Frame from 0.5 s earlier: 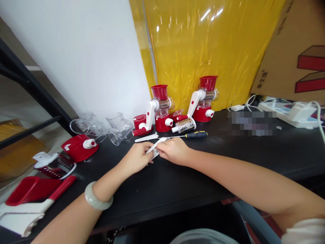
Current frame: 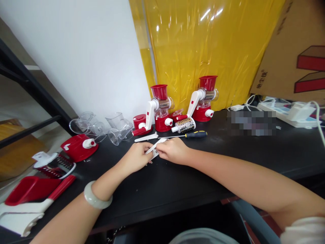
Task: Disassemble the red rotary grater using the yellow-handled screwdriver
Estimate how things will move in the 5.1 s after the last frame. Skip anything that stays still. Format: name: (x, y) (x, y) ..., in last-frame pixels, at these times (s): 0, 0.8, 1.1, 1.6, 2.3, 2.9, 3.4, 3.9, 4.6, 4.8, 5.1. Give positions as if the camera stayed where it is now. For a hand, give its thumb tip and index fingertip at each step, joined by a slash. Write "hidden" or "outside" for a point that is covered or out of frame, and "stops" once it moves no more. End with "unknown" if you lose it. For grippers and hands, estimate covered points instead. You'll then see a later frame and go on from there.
white plastic crank handle: (154, 148) (153, 147) (148, 136) (148, 135) (154, 142) (155, 145) (155, 145) (155, 146) (153, 154) stops
left hand: (155, 154)/(157, 154) (151, 153)/(156, 152) (144, 144)/(145, 142) (144, 143)/(145, 140) (152, 148)/(155, 145) (152, 150)/(160, 141) (152, 151)/(159, 140) (153, 152)/(160, 141) (151, 147)/(156, 140) (152, 142)/(160, 147) (155, 144)/(157, 157)
right hand: (159, 151)/(160, 152) (155, 150)/(157, 150) (163, 142)/(164, 144) (163, 143)/(162, 145) (159, 143)/(155, 133) (160, 145)/(159, 139) (160, 146)/(157, 140) (159, 146)/(158, 141) stops

